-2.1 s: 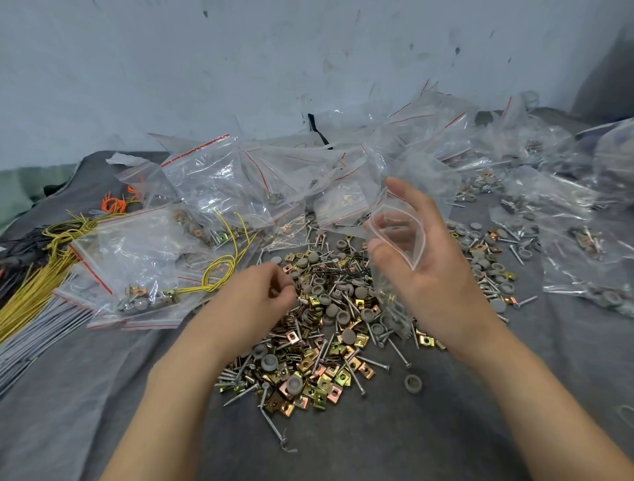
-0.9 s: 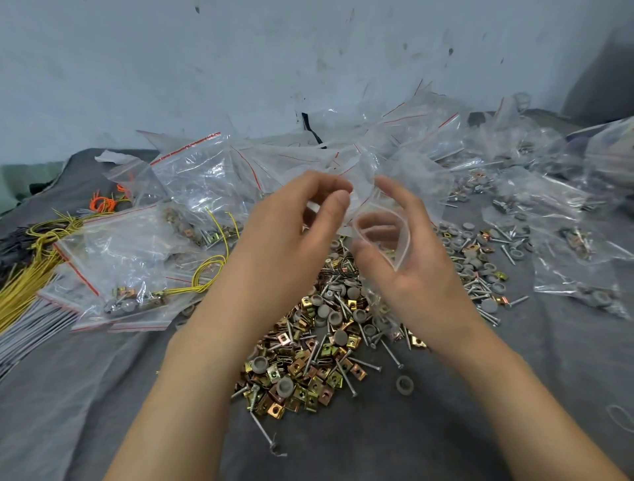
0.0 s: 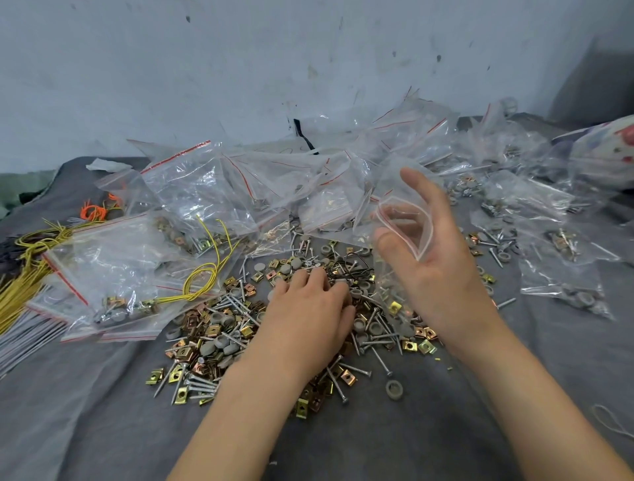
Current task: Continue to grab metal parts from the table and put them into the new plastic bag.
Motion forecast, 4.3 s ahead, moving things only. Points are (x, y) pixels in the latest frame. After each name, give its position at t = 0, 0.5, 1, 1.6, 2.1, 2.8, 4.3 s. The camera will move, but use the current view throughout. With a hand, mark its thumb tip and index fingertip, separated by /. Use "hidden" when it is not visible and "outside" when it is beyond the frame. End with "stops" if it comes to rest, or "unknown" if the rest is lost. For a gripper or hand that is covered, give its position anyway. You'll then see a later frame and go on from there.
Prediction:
clear zip bag with metal parts: (400, 266) (394, 268) (382, 275) (375, 276) (373, 277) (393, 270) (390, 272)
small brass clip: hidden hidden (322, 205) (377, 256) hidden hidden hidden
left hand: (354, 302)/(344, 294) (351, 290)/(342, 292) (315, 199)/(328, 198) (363, 205)/(380, 194) (337, 198)/(349, 176) (339, 315)/(351, 298) (350, 321)/(355, 310)
right hand: (377, 233)/(399, 172) (373, 235)/(393, 174) (356, 245)/(378, 182) (343, 256)/(370, 184) (346, 253)/(370, 183) (370, 239)/(394, 175) (367, 237)/(391, 172)

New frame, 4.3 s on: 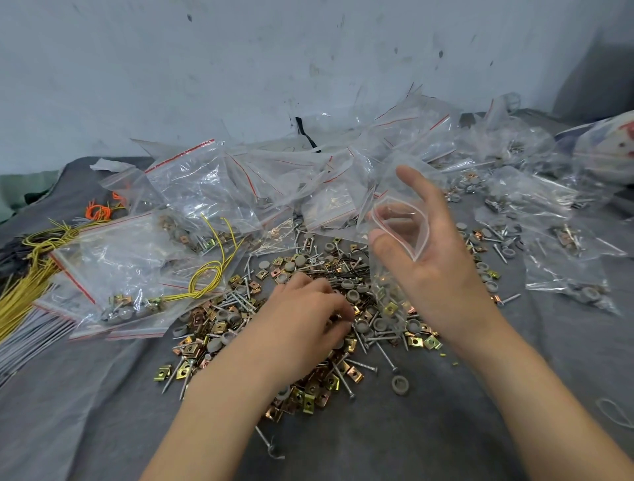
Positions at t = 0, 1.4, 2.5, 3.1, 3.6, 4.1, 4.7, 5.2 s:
clear zip bag with metal parts: (395, 268) (389, 277) (456, 251) (397, 268) (359, 276) (375, 265) (391, 261) (392, 261)
left hand: (355, 317)/(360, 307) (399, 207)/(408, 182) (432, 324)/(420, 322) (347, 211)/(358, 210) (352, 219)/(364, 197) (337, 296)/(343, 298) (358, 337)/(346, 325) (350, 322)/(338, 318)
right hand: (373, 233)/(395, 168) (357, 246)/(379, 179) (438, 208)/(469, 147) (373, 238)/(397, 169) (319, 247)/(345, 176) (352, 233)/(374, 164) (369, 226)/(392, 160) (370, 227)/(393, 162)

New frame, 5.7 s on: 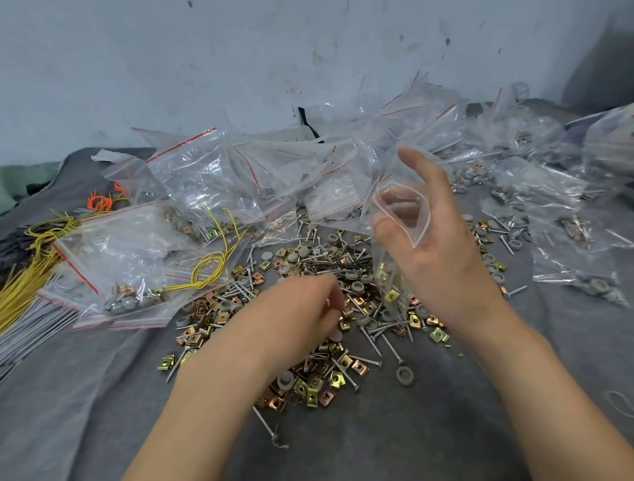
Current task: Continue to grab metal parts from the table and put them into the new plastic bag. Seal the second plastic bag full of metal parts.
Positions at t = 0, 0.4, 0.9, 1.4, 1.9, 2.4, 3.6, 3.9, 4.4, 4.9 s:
clear zip bag with metal parts: (396, 254) (401, 254) (400, 253) (391, 258) (377, 262) (368, 266) (321, 261) (350, 258) (352, 257) (348, 263)
small bunch of brass clips: hidden hidden hidden (334, 260) (312, 222) hidden hidden hidden hidden hidden
left hand: (341, 306)/(345, 304) (371, 361)/(371, 344) (373, 370)/(361, 354) (333, 260)/(343, 266) (311, 229)/(328, 206) (355, 196)/(370, 180) (311, 233)/(307, 212) (295, 235)/(305, 228) (307, 228)/(314, 241) (313, 226)/(320, 237)
right hand: (375, 218)/(397, 149) (378, 217)/(401, 150) (378, 220)/(398, 151) (368, 225)/(389, 156) (353, 238)/(370, 167) (338, 237)/(359, 164) (348, 232)/(343, 199) (378, 206)/(374, 173) (381, 208)/(377, 175) (371, 219)/(370, 180)

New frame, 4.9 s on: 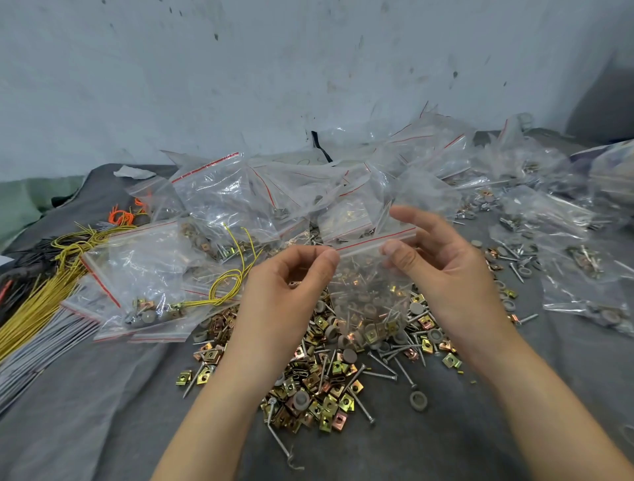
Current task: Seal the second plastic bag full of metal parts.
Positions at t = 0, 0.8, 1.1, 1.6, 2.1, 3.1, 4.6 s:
clear zip bag with metal parts: (367, 288) (368, 289) (369, 292) (369, 293) (369, 295) (369, 296) (381, 293)
left hand: (334, 252)/(340, 261) (347, 260)/(352, 269) (354, 263)/(361, 265) (363, 260)/(368, 264) (367, 259)/(371, 264) (368, 256)/(371, 265) (373, 260)/(374, 266)
right hand: (389, 247)/(389, 210) (386, 250)/(385, 211) (379, 255)/(381, 213) (375, 258)/(376, 215) (371, 261)/(372, 219) (379, 255)/(381, 215) (404, 231)/(397, 247)

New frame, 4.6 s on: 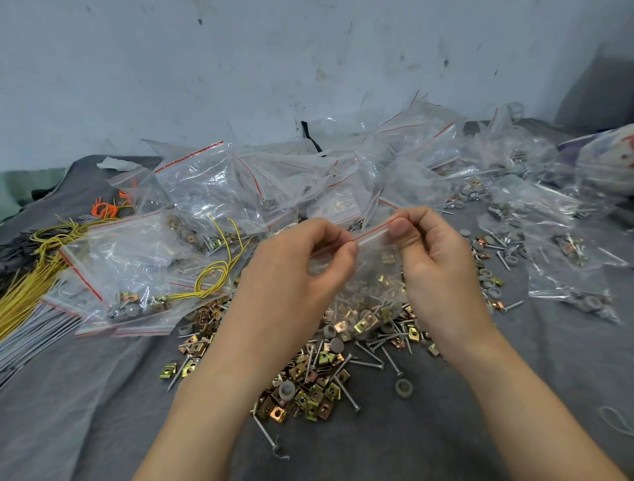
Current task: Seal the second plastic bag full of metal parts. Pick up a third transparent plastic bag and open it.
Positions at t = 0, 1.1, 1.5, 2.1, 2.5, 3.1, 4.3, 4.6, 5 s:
clear zip bag with metal parts: (369, 283) (332, 262) (209, 190) (149, 238) stops
empty clear zip bag: (335, 203) (335, 203) (335, 203) (335, 203) (352, 205) (372, 207) (326, 265) (329, 261) (345, 253)
left hand: (357, 248)/(357, 254) (318, 228)/(315, 242) (150, 147)/(173, 163) (325, 217)/(319, 203) (328, 210)/(324, 213) (328, 210)/(334, 220) (272, 258)/(290, 264) (279, 252)/(293, 255) (310, 245)/(321, 256)
right hand: (390, 219)/(381, 235) (344, 197)/(333, 202) (368, 196)/(376, 165) (448, 217)/(443, 205) (471, 214)/(469, 202) (427, 234)/(424, 221) (393, 233)/(379, 228) (379, 240)/(377, 223) (387, 234)/(383, 220)

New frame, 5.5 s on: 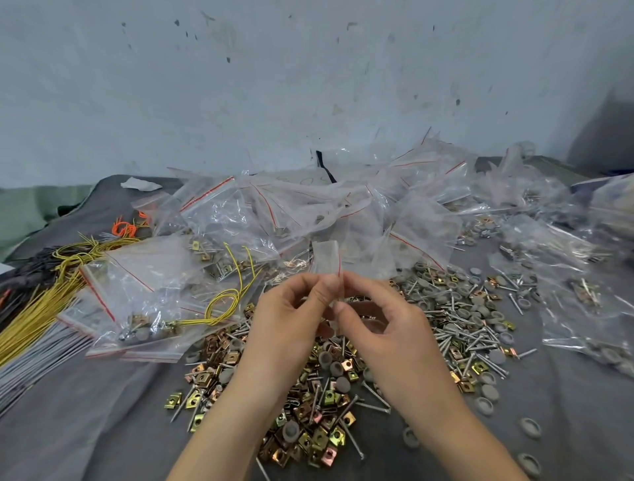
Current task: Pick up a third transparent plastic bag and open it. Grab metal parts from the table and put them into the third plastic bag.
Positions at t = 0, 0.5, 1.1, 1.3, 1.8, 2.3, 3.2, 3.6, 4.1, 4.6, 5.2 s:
empty clear zip bag: (349, 273) (342, 274) (349, 279) (344, 274) (355, 277) (361, 275) (379, 302) (390, 302) (393, 303) (379, 313) (377, 343)
left hand: (337, 278)/(347, 286) (334, 278)/(345, 292) (337, 287)/(334, 286) (346, 283)/(353, 283) (352, 286)/(344, 279) (353, 284)/(369, 288) (394, 333)/(388, 283) (395, 341)/(386, 299) (376, 312)/(382, 308) (386, 330)/(370, 296) (384, 359)/(394, 313)
right hand: (333, 306)/(329, 279) (340, 302)/(328, 279) (358, 294)/(362, 288) (344, 306)/(346, 264) (378, 288)/(363, 259) (360, 304)/(356, 259) (438, 267)/(413, 262) (460, 258)/(440, 264) (460, 255)/(442, 267) (384, 333)/(394, 257) (357, 368)/(356, 305)

